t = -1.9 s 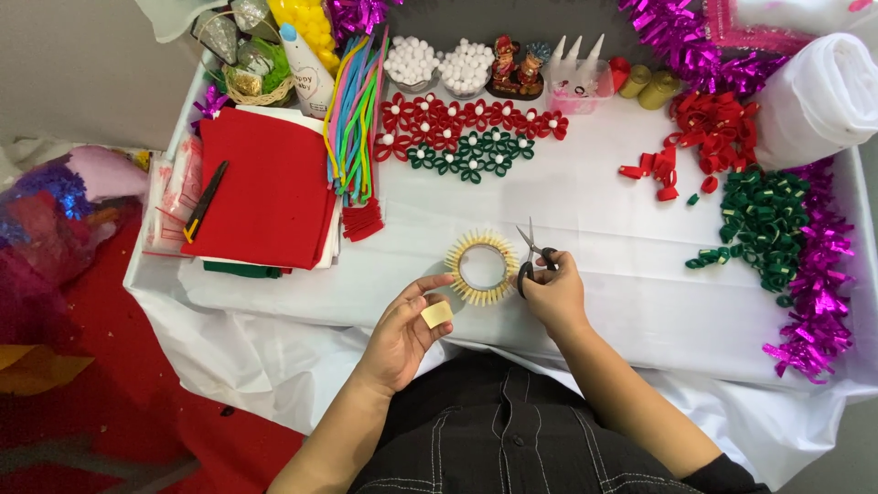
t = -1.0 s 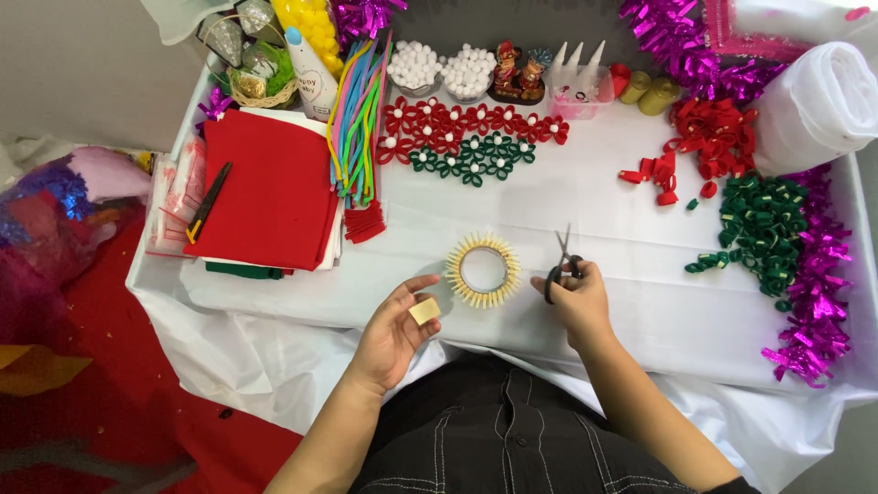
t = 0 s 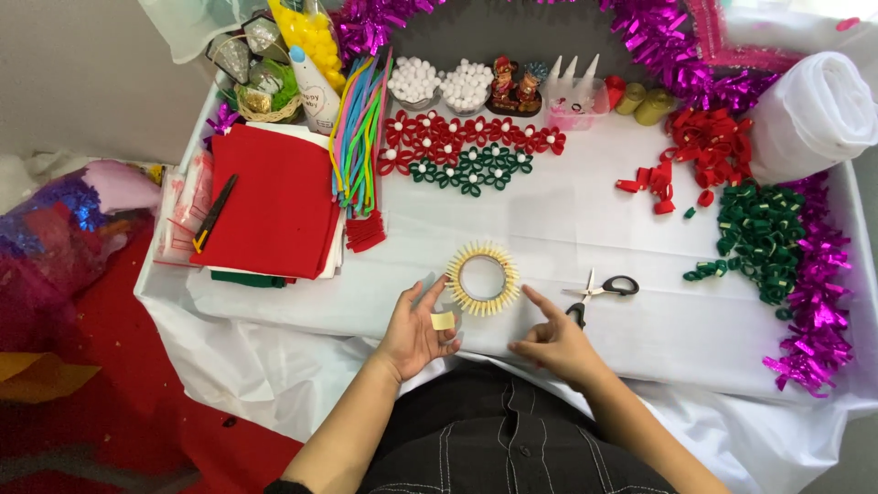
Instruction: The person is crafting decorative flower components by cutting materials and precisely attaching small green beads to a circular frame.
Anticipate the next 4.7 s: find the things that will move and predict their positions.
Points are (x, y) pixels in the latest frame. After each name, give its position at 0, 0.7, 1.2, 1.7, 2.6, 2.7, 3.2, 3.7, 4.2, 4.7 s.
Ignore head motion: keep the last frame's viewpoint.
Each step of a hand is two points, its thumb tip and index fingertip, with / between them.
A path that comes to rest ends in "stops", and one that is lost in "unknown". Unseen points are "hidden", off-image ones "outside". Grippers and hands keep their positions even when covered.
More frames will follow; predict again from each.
tape roll fringed with yellow strips: (481, 279) (483, 283) (517, 285) (716, 287) (741, 329) stops
square piece of yellow tape: (442, 321) (434, 322) (440, 320) (445, 305) (534, 332) (572, 353) (738, 333) outside (873, 325) outside
left hand: (418, 282)/(448, 279) (411, 283)/(450, 282) (414, 279)/(467, 279) (439, 302)/(455, 269) (517, 334)/(517, 296) (550, 352)/(550, 310) (528, 333)/(524, 293) (431, 286)/(434, 261) stops
right hand: (514, 351)/(524, 292) (516, 305)/(518, 297) (550, 308)/(547, 295) (738, 321)/(732, 300) (616, 388)/(622, 364) (571, 388)/(582, 352) (729, 336)/(734, 334) outside (865, 317)/outside (621, 285)/(628, 268)

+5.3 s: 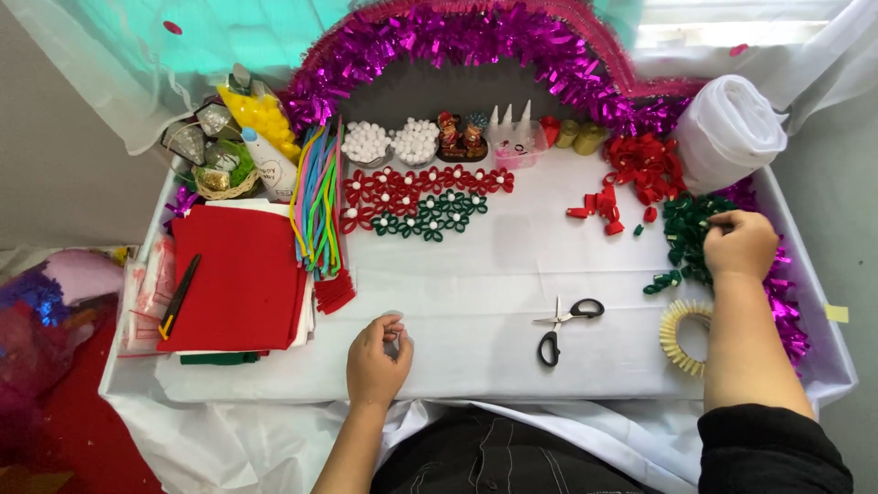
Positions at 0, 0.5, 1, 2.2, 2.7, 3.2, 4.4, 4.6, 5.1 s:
small green ribbon loop: hidden (592, 257) (507, 314) (507, 314) (508, 317) (483, 327) (455, 321) stops
curled green ribbon loop: hidden (592, 257) (521, 298) stops
left hand: (401, 337)/(398, 318) (400, 335)/(398, 318) (401, 336)/(398, 323) (422, 337)/(421, 320) (504, 329)/(502, 321) (475, 334)/(472, 329) (452, 331)/(450, 325) stops
right hand: (720, 229)/(709, 219) (602, 261)/(605, 249) (655, 286)/(647, 261) (527, 309)/(519, 300) (669, 314)/(661, 312) (736, 319)/(734, 295) (724, 312)/(715, 300) (712, 314)/(712, 303) (732, 315)/(715, 302)

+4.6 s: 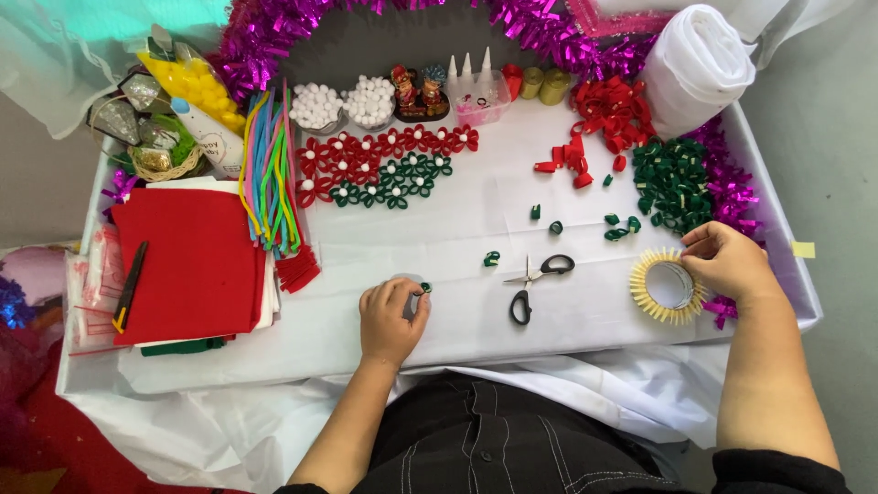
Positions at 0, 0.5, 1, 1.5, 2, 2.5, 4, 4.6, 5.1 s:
small green ribbon loop: (425, 287) (425, 288) (425, 288) (425, 288) (424, 288) (434, 283) (449, 315) (469, 335) (472, 341)
left hand: (424, 297)/(421, 293) (424, 298)/(421, 294) (424, 298)/(420, 294) (423, 298)/(420, 293) (423, 298)/(420, 294) (431, 289)/(425, 286) (450, 319)/(443, 312) (468, 335)/(469, 328) (472, 348)/(473, 332)
right hand: (682, 260)/(683, 249) (702, 259)/(686, 247) (687, 255)/(683, 241) (699, 258)/(699, 241) (697, 260)/(690, 246) (606, 257)/(626, 237) (483, 282)/(507, 239) (485, 338)/(490, 284) (486, 336)/(494, 288)

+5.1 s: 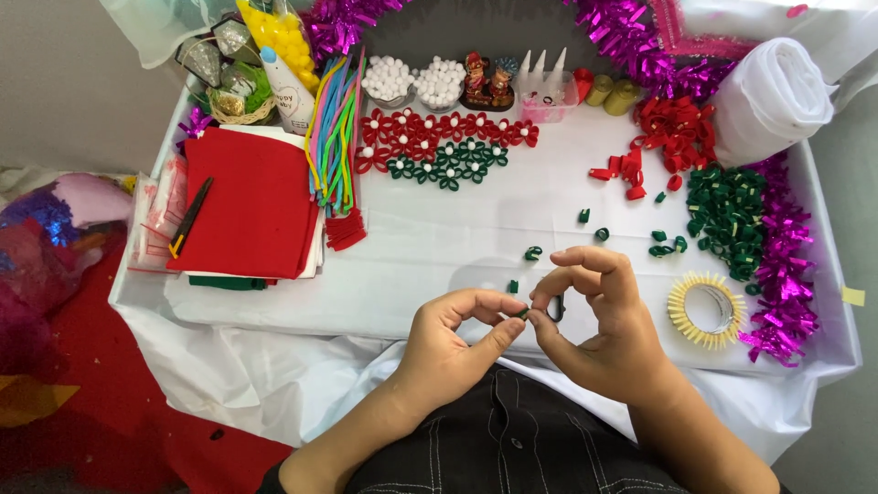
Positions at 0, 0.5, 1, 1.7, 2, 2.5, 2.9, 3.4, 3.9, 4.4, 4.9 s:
small green ribbon loop: (524, 314) (513, 308) (524, 307) (521, 308) (527, 311) (525, 311) (521, 308) (514, 298) (519, 311) stops
left hand: (521, 323)/(523, 308) (508, 310)/(510, 307) (516, 312)/(518, 305) (514, 312)/(517, 305) (521, 314)/(522, 310) (521, 315)/(523, 310) (521, 315)/(521, 308) (504, 304)/(506, 303) (513, 312)/(512, 315) (515, 317)/(516, 316) (512, 319)/(513, 308)
right hand: (536, 314)/(558, 266) (533, 314)/(550, 282) (541, 303)/(544, 306) (553, 306)/(553, 309) (536, 306)/(540, 308) (531, 306)/(539, 306) (525, 309)/(539, 299) (517, 312)/(520, 297) (530, 312)/(535, 309) (526, 318)/(525, 324) (548, 303)/(543, 291)

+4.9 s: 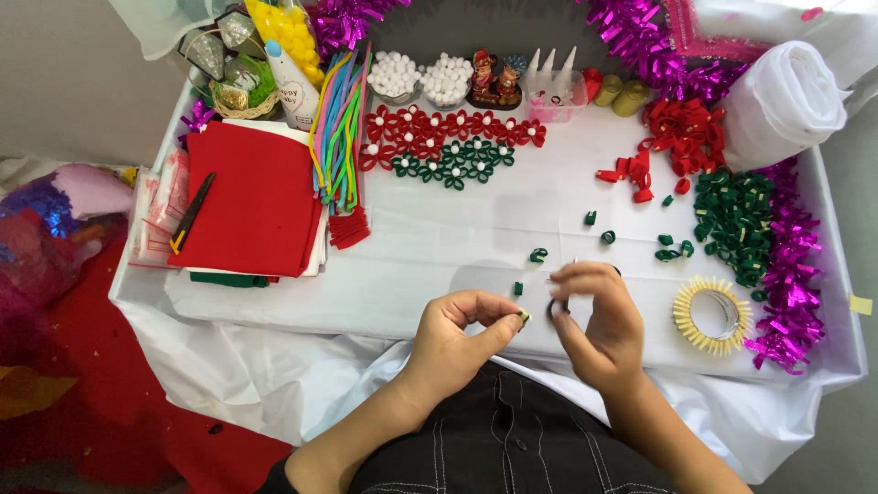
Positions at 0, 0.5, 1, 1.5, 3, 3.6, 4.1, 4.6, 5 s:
small green ribbon loop: (524, 317) (518, 307) (523, 310) (523, 312) (498, 297) (513, 295) (514, 303) (514, 306) (519, 312)
small green ribbon loop: (519, 288) (519, 288) (519, 288) (519, 288) (520, 291) (526, 310) stops
left hand: (519, 322)/(520, 311) (517, 312)/(514, 298) (518, 315)/(519, 306) (516, 320)/(519, 311) (497, 298)/(497, 290) (507, 298)/(509, 291) (512, 306)/(510, 298) (508, 308)/(508, 303) (509, 311)/(515, 309)
right hand: (556, 307)/(551, 295) (523, 316)/(533, 293) (534, 312)/(540, 311) (531, 314)/(530, 322) (519, 296)/(524, 292) (530, 319)/(538, 304) (522, 319)/(528, 306) stops

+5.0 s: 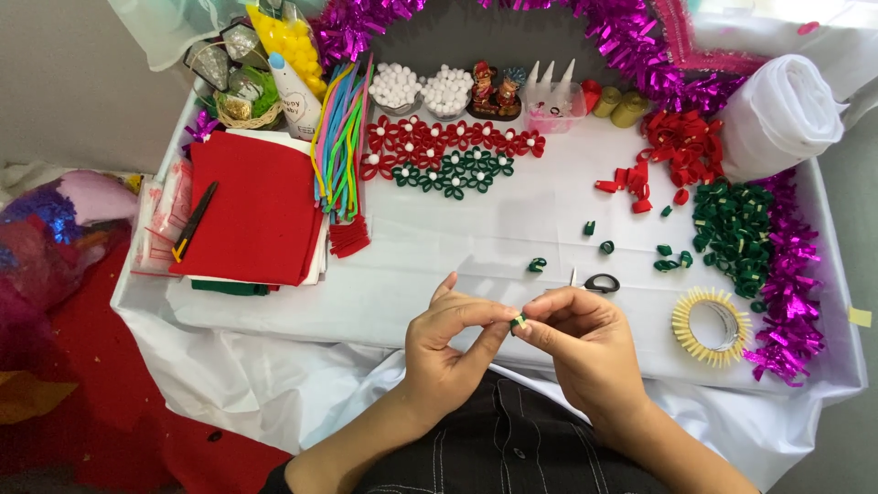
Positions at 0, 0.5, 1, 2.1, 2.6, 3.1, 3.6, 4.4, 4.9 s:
small green ribbon loop: (516, 322) (509, 316) (506, 323) (516, 319) (522, 330) (537, 335) (533, 343) (518, 318) (517, 296)
small green ribbon loop: (520, 324) (513, 316) (509, 324) (520, 320) (527, 328) (538, 339) (539, 343) (522, 320) (521, 298)
left hand: (506, 321)/(512, 320) (500, 316)/(502, 321) (497, 317)/(493, 329) (520, 330)/(519, 319) (522, 335)/(500, 326) (539, 357)/(526, 333) (521, 350)/(517, 344) (529, 332)/(522, 311) (533, 315)/(524, 281)
right hand: (520, 329)/(530, 315) (511, 328)/(521, 319) (529, 320)/(519, 318) (533, 316)/(522, 307) (524, 346)/(534, 322) (536, 331)/(543, 334) (534, 367)/(539, 332) (530, 319)/(524, 326) (527, 300)/(520, 302)

